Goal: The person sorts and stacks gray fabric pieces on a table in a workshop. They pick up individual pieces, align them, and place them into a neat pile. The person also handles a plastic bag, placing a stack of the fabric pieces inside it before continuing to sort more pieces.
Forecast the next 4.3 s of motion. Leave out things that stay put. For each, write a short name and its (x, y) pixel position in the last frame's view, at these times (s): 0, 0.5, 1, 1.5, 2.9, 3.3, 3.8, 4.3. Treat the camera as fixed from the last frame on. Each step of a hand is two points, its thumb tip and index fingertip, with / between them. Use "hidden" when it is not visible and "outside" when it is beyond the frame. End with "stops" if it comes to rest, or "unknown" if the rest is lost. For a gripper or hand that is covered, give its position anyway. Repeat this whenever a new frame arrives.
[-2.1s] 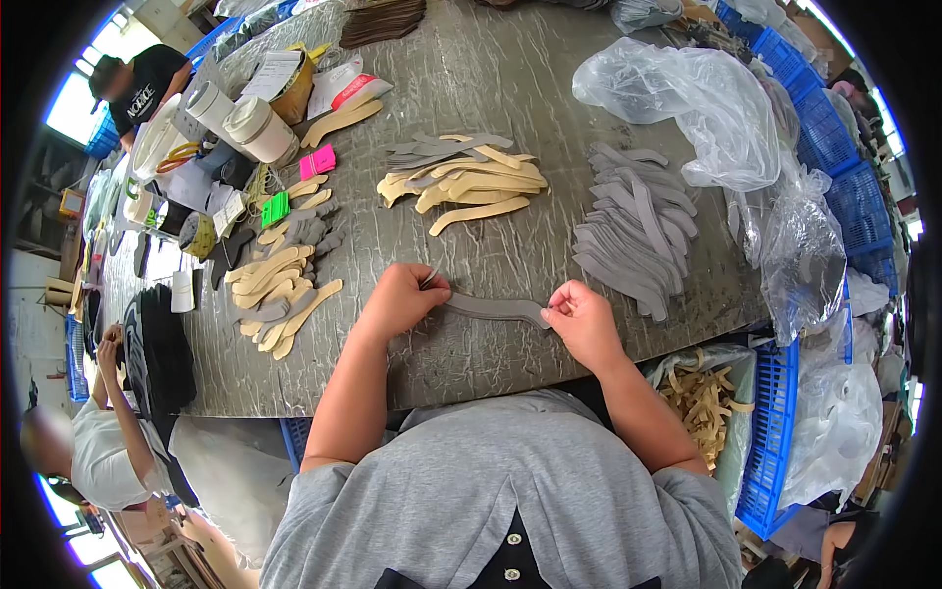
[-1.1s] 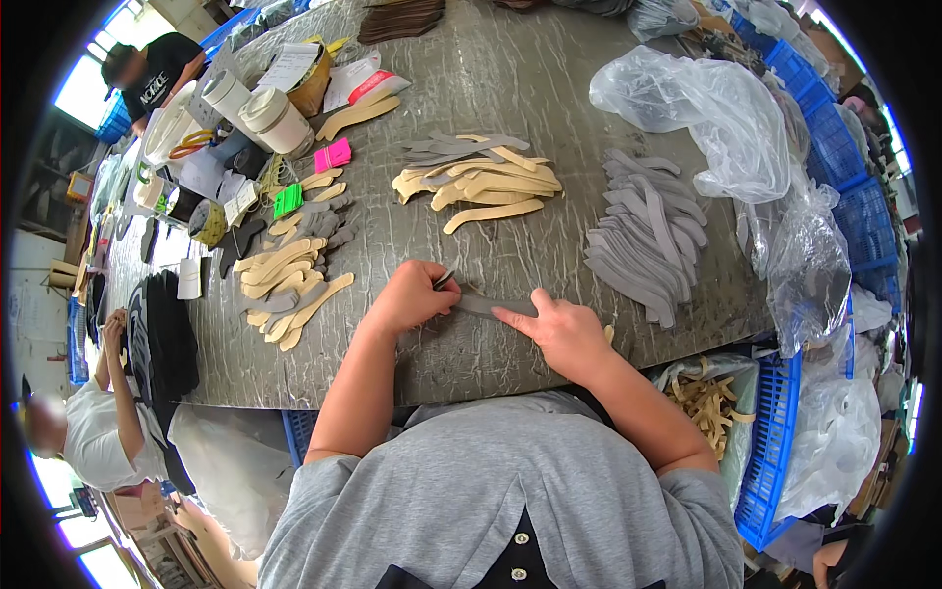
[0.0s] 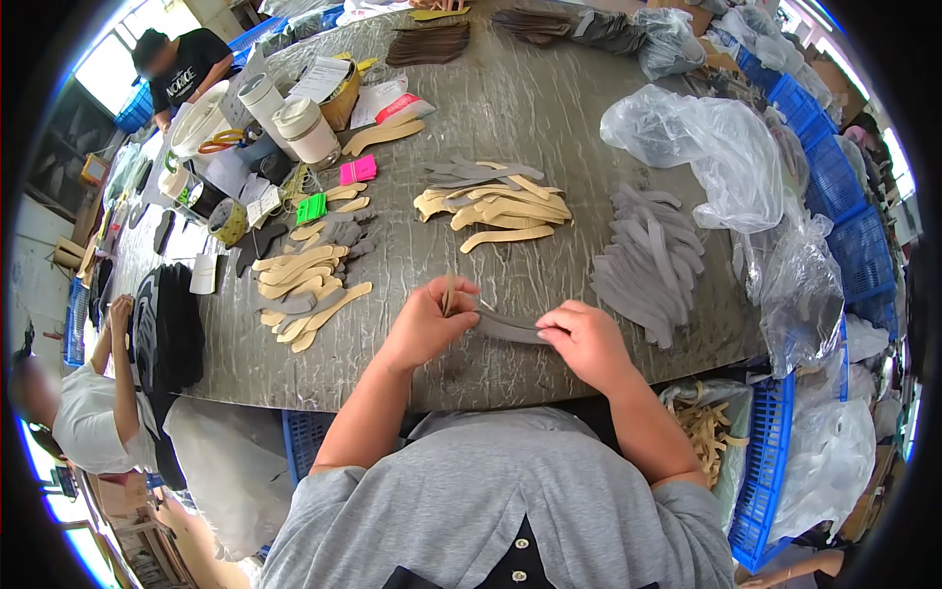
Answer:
gray curved fabric strip: (508, 330) (612, 300) stops
tan backing paper strip: hidden hidden hidden hidden (588, 367) (585, 391) (585, 395) (614, 363)
left hand: (476, 310)/(476, 293) (519, 331)/(535, 267) (516, 337)/(536, 274) (525, 341)/(532, 279) (464, 311)/(460, 311) stops
right hand: (543, 334)/(544, 325) (538, 327)/(538, 322) (534, 323)/(536, 322) (531, 325)/(534, 326) (560, 338)/(566, 334) (560, 341)/(563, 337) (560, 342)/(563, 337) (553, 356)/(525, 331)

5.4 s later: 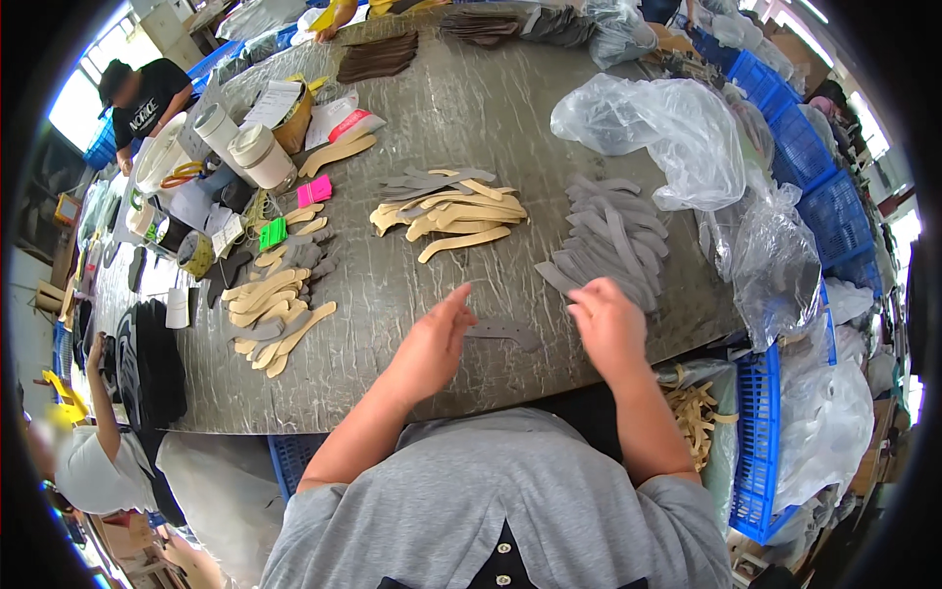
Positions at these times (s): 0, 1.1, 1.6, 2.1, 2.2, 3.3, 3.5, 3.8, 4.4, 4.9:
gray curved fabric strip: hidden (484, 368) (488, 332) (502, 329) (496, 325) (484, 323) (481, 318) (484, 318) (487, 328) (486, 330)
tan backing paper strip: hidden (522, 400) (630, 389) hidden hidden hidden hidden hidden hidden hidden
left hand: (463, 325)/(462, 285) (494, 392)/(495, 325) (433, 336)/(427, 332) (448, 326)/(447, 317) (440, 325)/(440, 315) (443, 313)/(442, 307) (430, 306)/(430, 299) (432, 309)/(431, 304) (438, 313)/(432, 313) (438, 314)/(433, 314)
right hand: (575, 307)/(576, 299) (489, 372)/(483, 373) (662, 341)/(663, 346) (579, 356)/(589, 344) (550, 326)/(559, 313) (524, 331)/(522, 317) (529, 330)/(531, 327) (534, 330)/(540, 322) (532, 340)/(539, 326) (534, 343)/(532, 330)

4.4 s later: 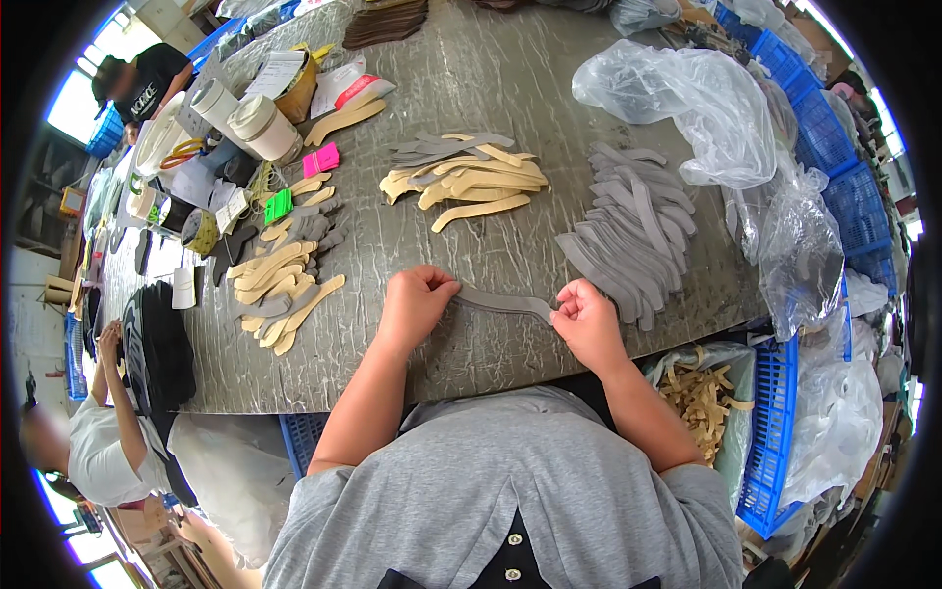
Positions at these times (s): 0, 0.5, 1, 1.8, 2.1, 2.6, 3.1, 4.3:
gray curved fabric strip: (505, 302) (505, 303) (499, 303) (511, 302) (528, 305) (545, 351) (565, 351) (602, 280)
gray perforated fabric strip: (503, 308) (505, 306) (499, 304) (511, 305) (531, 310) (552, 361) (576, 362) (603, 284)
left hand: (453, 285)/(448, 285) (454, 286)/(448, 286) (453, 286)/(447, 286) (454, 287)/(452, 285) (466, 282)/(468, 261) (530, 323)/(532, 315) (549, 347)/(555, 325) (570, 285)/(578, 275)
right hand: (552, 315)/(560, 301) (554, 319)/(553, 305) (542, 327)/(505, 306) (550, 316)/(548, 291) (562, 316)/(560, 305) (583, 350)/(576, 349) (588, 342)/(562, 336) (614, 311)/(624, 313)

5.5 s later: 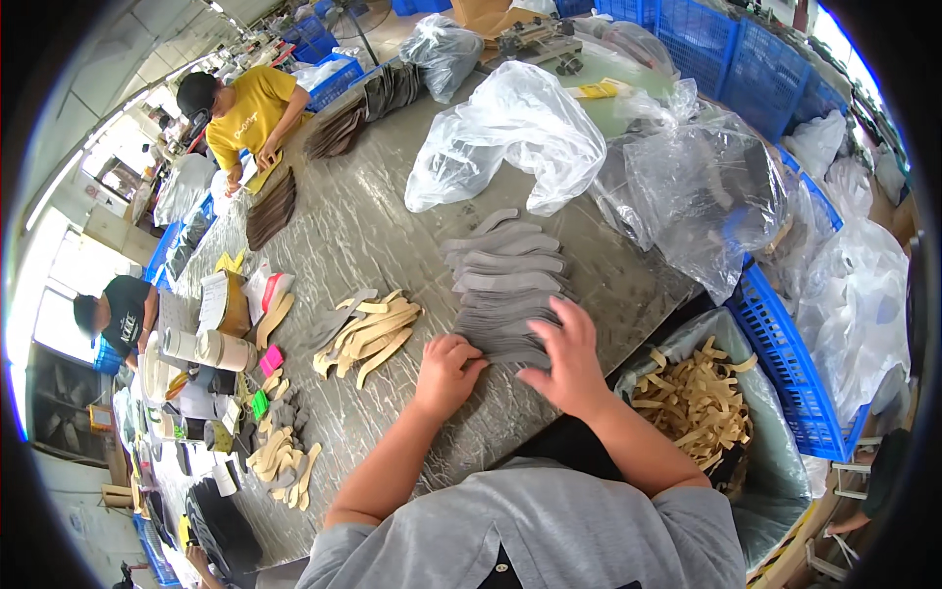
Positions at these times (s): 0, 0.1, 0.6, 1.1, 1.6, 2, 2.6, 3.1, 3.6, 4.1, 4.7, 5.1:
large stack of gray fabric pieces: (506, 325) (505, 321) (512, 325) (498, 352) (508, 360) (509, 369) (499, 377) (509, 374) (509, 384) (503, 363) (504, 341) (504, 333)
left hand: (482, 365)/(476, 355) (488, 335)/(482, 319) (503, 313)/(503, 298) (476, 300)/(480, 295) (504, 393)/(486, 325) (514, 409)/(501, 332) (494, 417)/(470, 348) (503, 423)/(498, 352) (507, 424)/(490, 345) (503, 397)/(476, 331) (499, 276)/(493, 251) (502, 292)/(492, 278)
right hand: (529, 363)/(535, 326) (525, 356)/(515, 322) (523, 354)/(528, 298) (524, 371)/(526, 301) (524, 389)/(514, 320) (521, 396)/(512, 328) (524, 406)/(516, 342) (534, 409)/(526, 333) (526, 416)/(522, 343) (518, 389)/(519, 323) (524, 366)/(528, 310) (524, 359)/(527, 303)

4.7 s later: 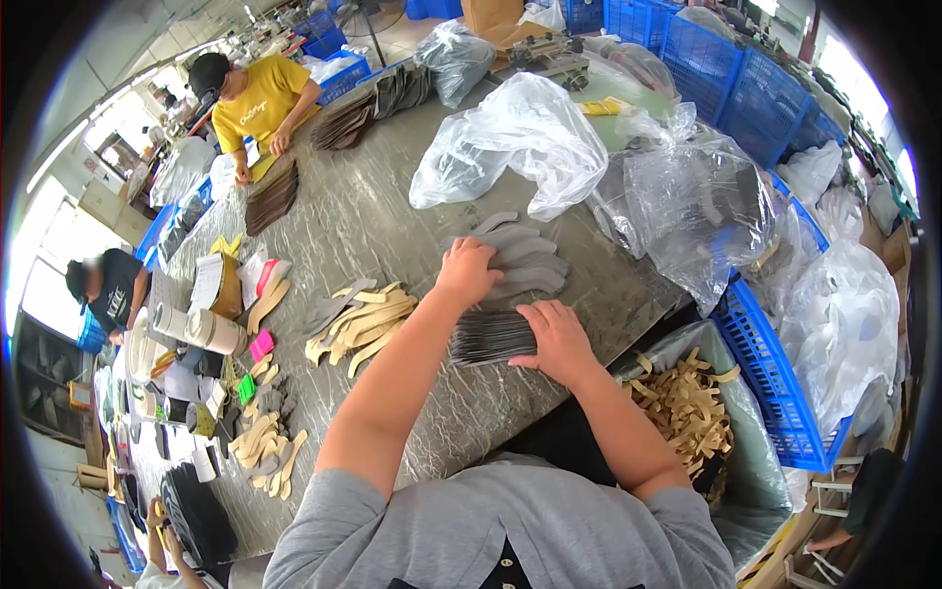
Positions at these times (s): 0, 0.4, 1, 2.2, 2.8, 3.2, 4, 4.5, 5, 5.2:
large stack of gray fabric pieces: (497, 337) (498, 330) (497, 337) (499, 353) (500, 354) (498, 357) (495, 335) (500, 339) (501, 335) (489, 351)
small bunch of gray fabric pieces: (518, 277) (514, 274) (503, 280) (490, 292) (502, 303) hidden hidden hidden hidden hidden
left hand: (494, 276)/(490, 252) (497, 292)/(488, 278) (468, 281)/(464, 285) (469, 297)/(464, 299) (484, 313)/(485, 297) (488, 327)/(493, 308) (492, 359)/(476, 297) (489, 384)/(482, 304) (499, 374)/(486, 303) (499, 324)/(482, 274)
right hand: (515, 363)/(522, 309) (515, 357)/(522, 303) (524, 361)/(518, 308) (528, 375)/(508, 312) (524, 381)/(508, 316) (516, 386)/(510, 311) (513, 370)/(503, 293) (522, 371)/(513, 292) (518, 363)/(509, 301) (517, 368)/(510, 305)

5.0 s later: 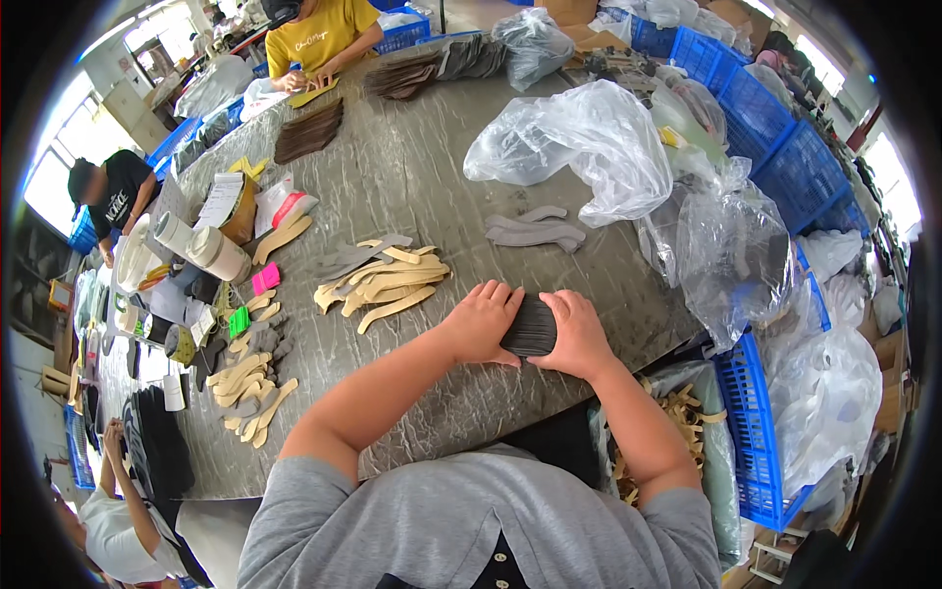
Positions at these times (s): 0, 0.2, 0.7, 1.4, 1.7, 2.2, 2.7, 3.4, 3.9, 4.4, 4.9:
large stack of gray fabric pieces: (525, 327) (509, 339) (502, 337) (488, 353) (494, 350) (498, 356) (493, 370) (507, 345) (510, 343) (489, 356) (486, 353)
small bunch of gray fabric pieces: (534, 230) (534, 230) (533, 257) (504, 309) (507, 304) (515, 304) (519, 304) hidden hidden hidden hidden
left hand: (513, 364)/(517, 291) (524, 315)/(518, 261) (509, 278)/(502, 253) (488, 299)/(491, 294) (488, 304)/(494, 292) (502, 316)/(497, 290) (502, 314)/(498, 290) (494, 401)/(499, 307) (491, 391)/(501, 308) (496, 336)/(495, 295) (483, 306)/(484, 301)
right hand: (534, 358)/(543, 295) (531, 363)/(543, 300) (516, 375)/(531, 307) (516, 388)/(526, 300) (522, 383)/(542, 295) (522, 389)/(539, 315) (519, 401)/(531, 336) (520, 382)/(527, 291) (519, 378)/(523, 296) (517, 386)/(520, 307) (516, 388)/(516, 312)

